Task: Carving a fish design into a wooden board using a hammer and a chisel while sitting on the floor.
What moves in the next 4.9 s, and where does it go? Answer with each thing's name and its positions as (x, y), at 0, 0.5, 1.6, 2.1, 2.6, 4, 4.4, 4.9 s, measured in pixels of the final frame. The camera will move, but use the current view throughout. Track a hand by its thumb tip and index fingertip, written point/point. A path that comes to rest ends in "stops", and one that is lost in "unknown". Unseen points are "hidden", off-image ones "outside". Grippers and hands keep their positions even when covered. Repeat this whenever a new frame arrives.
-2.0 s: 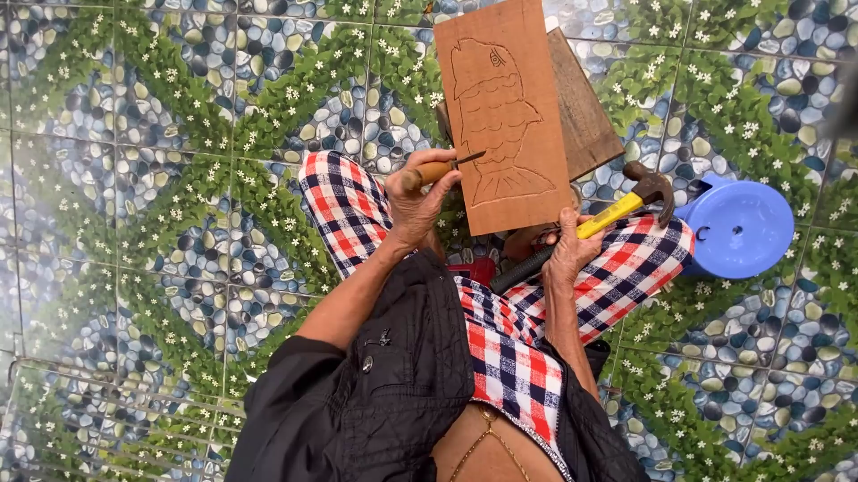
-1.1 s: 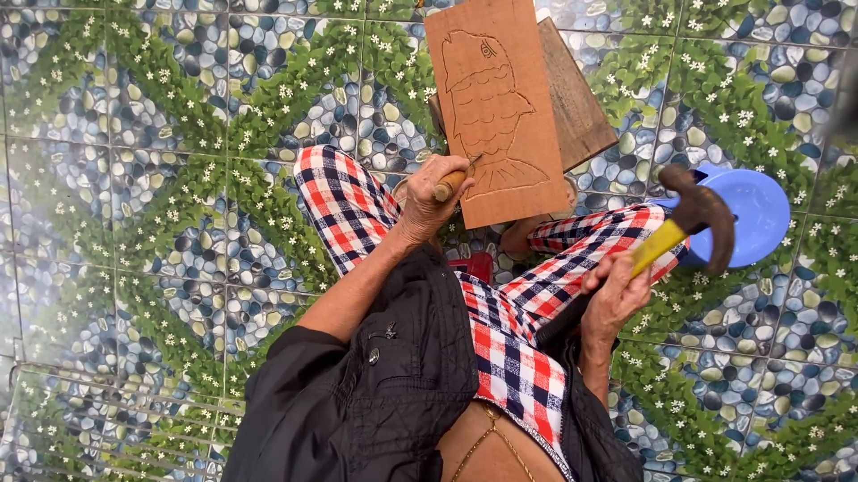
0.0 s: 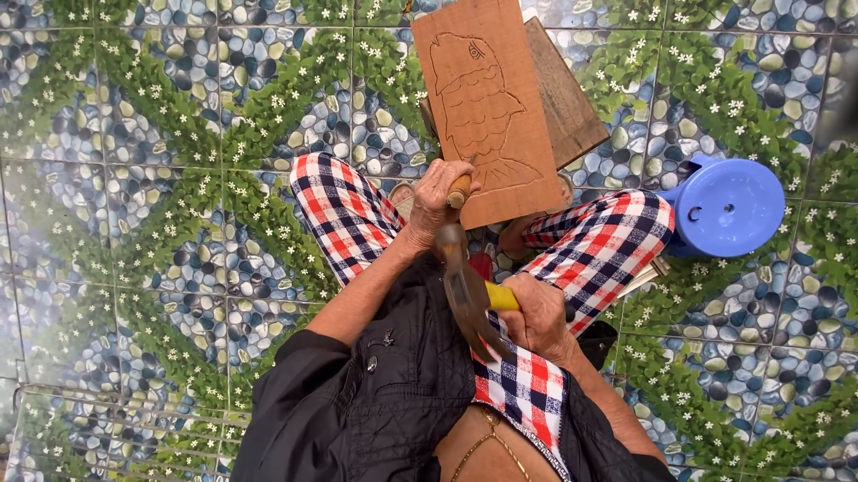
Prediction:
wooden-handled chisel: (461, 189) (462, 186) (435, 180) (440, 179) (445, 180) (454, 178) stops
claw hammer with yellow and black handle: (497, 296) (494, 283) (564, 253) (558, 254) (554, 255) (483, 283) (482, 258) (478, 279)
left hand: (483, 181)/(475, 167) (484, 179)/(476, 168) (454, 174)/(447, 163) (461, 174)/(454, 163) (465, 175)/(457, 162) (476, 175)/(467, 160) stops
right hand: (500, 319)/(495, 287) (499, 306)/(493, 280) (564, 274)/(540, 279) (560, 275)/(539, 273) (555, 275)/(535, 273) (490, 303)/(488, 274) (494, 280)/(491, 266) (481, 300)/(482, 272)

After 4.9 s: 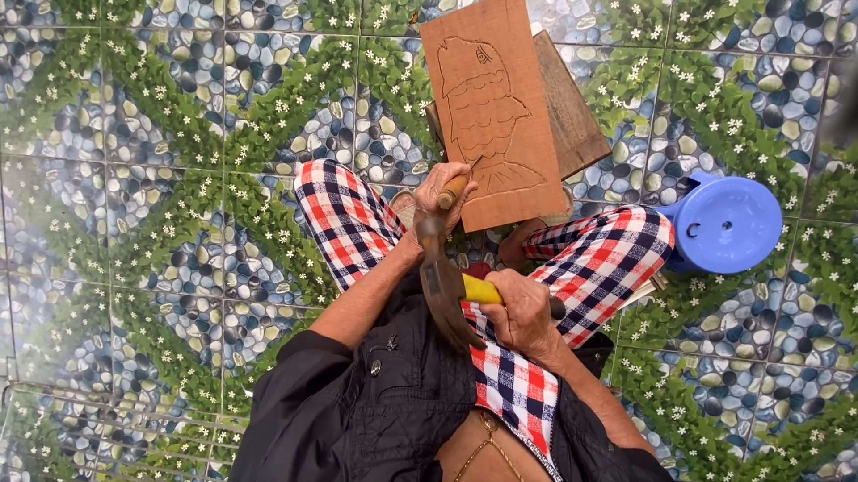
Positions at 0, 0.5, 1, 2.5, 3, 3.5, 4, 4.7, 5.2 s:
wooden-handled chisel: (457, 185) (441, 184) (447, 186) (461, 180) (464, 179) (469, 171) (475, 156) (468, 148) (430, 170)
claw hammer with yellow and black handle: (479, 291) (479, 287) (481, 284) (479, 268) (483, 274) (480, 278) (510, 251) (533, 235) (564, 243)
left hand: (477, 182)/(468, 168) (461, 175)/(454, 163) (472, 174)/(458, 164) (480, 179)/(474, 166) (484, 175)/(476, 163) (490, 169)/(483, 155) (490, 162)/(486, 151) (477, 145)/(479, 146) (449, 167)/(441, 154)
right hand: (482, 312)/(483, 283) (485, 308)/(481, 283) (487, 303)/(484, 284) (488, 290)/(488, 273) (491, 298)/(491, 278) (484, 299)/(483, 279) (515, 270)/(505, 266) (540, 259)/(520, 265) (567, 265)/(540, 267)

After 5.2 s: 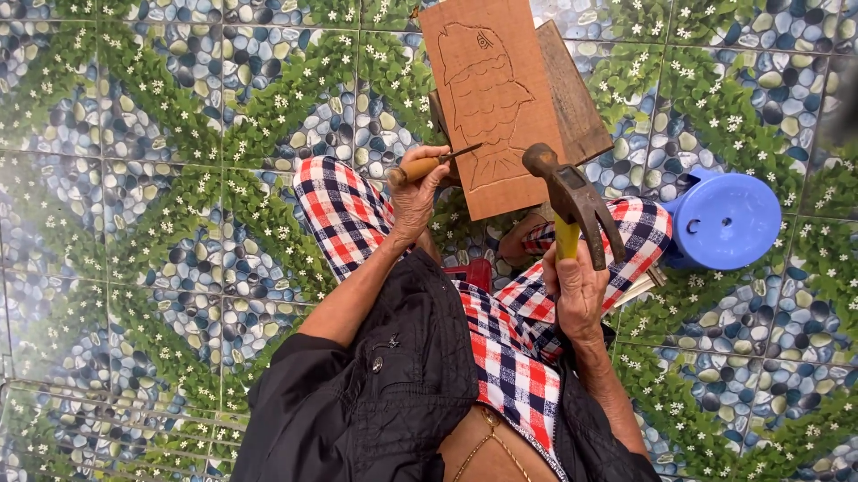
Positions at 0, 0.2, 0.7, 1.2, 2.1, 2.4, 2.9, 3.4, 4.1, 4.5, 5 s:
wooden-handled chisel: (432, 165) (438, 166) (445, 168) (441, 172) (446, 175) (456, 170) (457, 169) (456, 167) (458, 171) (460, 170) (427, 157)
claw hammer with yellow and black handle: (567, 238) (565, 238) (566, 239) (559, 239) (549, 241) (499, 263) (474, 252) (477, 260) (482, 259) (480, 266) (557, 232)
left hand: (451, 162)/(443, 150) (459, 163)/(454, 151) (468, 163)/(463, 148) (465, 170)/(458, 156) (466, 172)/(459, 157) (474, 171)/(468, 157) (477, 168)/(470, 151) (475, 166)/(470, 150) (481, 166)/(469, 151) (484, 169)/(474, 152) (447, 155)/(446, 142)
right hand: (570, 260)/(543, 262) (568, 258)/(542, 262) (569, 261)/(543, 263) (561, 260)/(538, 264) (554, 260)/(534, 263) (506, 290)/(504, 269) (482, 273)/(487, 257) (484, 280)/(485, 261) (487, 279)/(485, 260) (485, 287)/(488, 264) (561, 251)/(536, 253)

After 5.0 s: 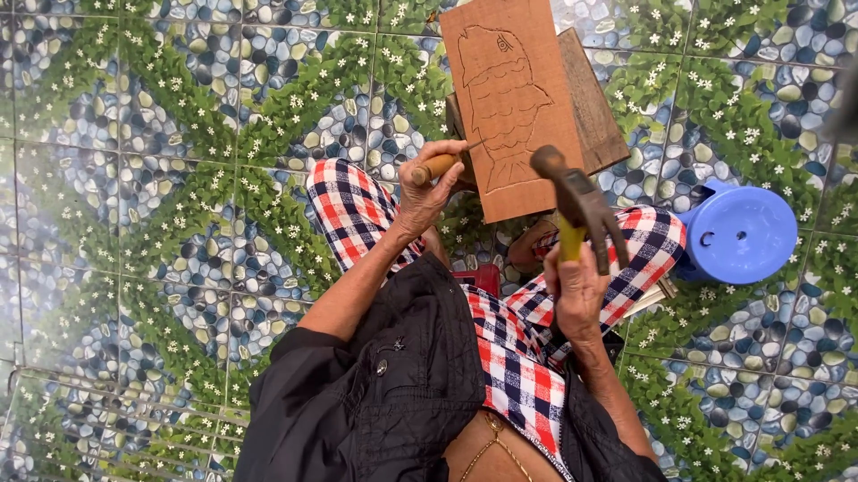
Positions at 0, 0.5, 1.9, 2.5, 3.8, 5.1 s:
wooden-handled chisel: (444, 162) (459, 174) (473, 178) (474, 170) (471, 181) (458, 166)
claw hammer with yellow and black handle: (572, 241) (579, 241) (487, 274) (492, 252) (485, 265) (497, 276)
left hand: (464, 160)/(463, 148) (477, 175)/(480, 165) (485, 177)/(494, 166) (487, 175)/(492, 160) (473, 204)/(490, 174) (475, 170)/(477, 154)
right hand: (576, 261)/(550, 261) (584, 262)/(553, 262) (494, 295)/(499, 278) (498, 275)/(502, 256) (490, 286)/(495, 267) (504, 293)/(498, 276)

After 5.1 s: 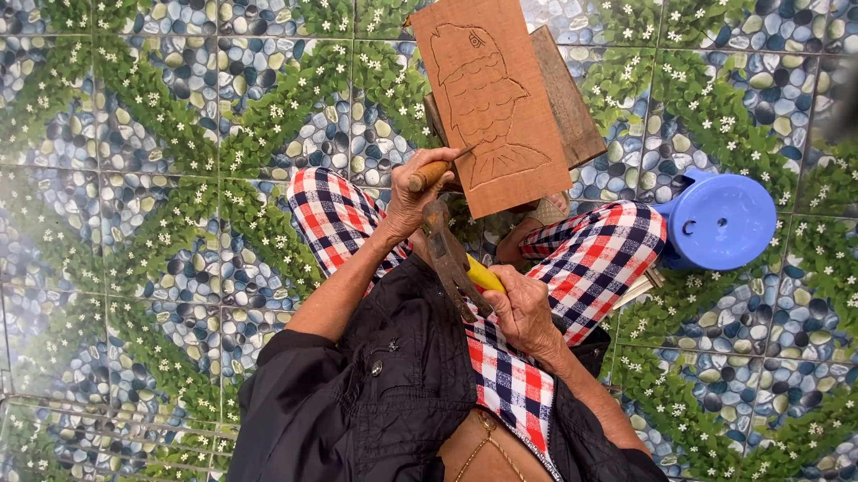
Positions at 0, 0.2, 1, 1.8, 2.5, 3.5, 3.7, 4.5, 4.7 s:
wooden-handled chisel: (437, 169) (436, 171) (454, 177) (455, 172) (455, 162) (467, 167) (469, 162) (467, 159) (474, 151)
claw hammer with yellow and black handle: (481, 276) (480, 273) (479, 262) (478, 266) (582, 248) (530, 276) (488, 254) (488, 263) (493, 247)
left hand: (454, 172)/(454, 157) (457, 169)/(456, 153) (464, 177)/(467, 162) (470, 175)/(472, 158) (474, 162)/(472, 145) (490, 169)/(479, 150) (494, 166)/(479, 145) (492, 159)/(478, 141) (495, 155)/(483, 138)
right hand: (488, 292)/(483, 276) (487, 289)/(482, 274) (488, 278)/(485, 266) (484, 283)/(481, 269) (581, 270)/(555, 270) (537, 294)/(521, 278) (494, 278)/(499, 262) (492, 285)/(494, 266) (497, 267)/(501, 257)

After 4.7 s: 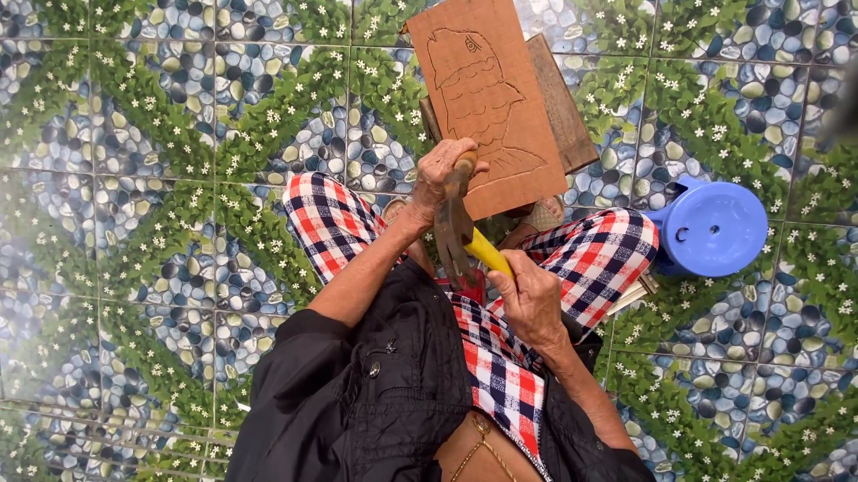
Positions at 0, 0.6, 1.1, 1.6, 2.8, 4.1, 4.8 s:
wooden board with carved fish: (485, 107) (485, 107) (485, 107) (485, 107) (488, 113) (483, 106) (490, 129)
wooden-handled chisel: (468, 158) (450, 155) (455, 161) (425, 161) (425, 131) (431, 144) (425, 157)
claw hammer with yellow and black handle: (487, 253) (581, 252) (572, 252) (580, 260) (579, 197) (621, 194) (614, 181)
left hand: (489, 161)/(478, 145) (470, 154)/(440, 136) (474, 163)/(469, 145) (443, 158)/(442, 151) (447, 145)/(437, 141) (459, 152)/(452, 142) (437, 161)/(428, 163)
right hand: (491, 274)/(495, 263) (585, 272)/(551, 275) (571, 274)/(546, 276) (547, 276)/(553, 277) (543, 200)/(558, 200) (579, 191)/(599, 195) (579, 176)/(599, 174)

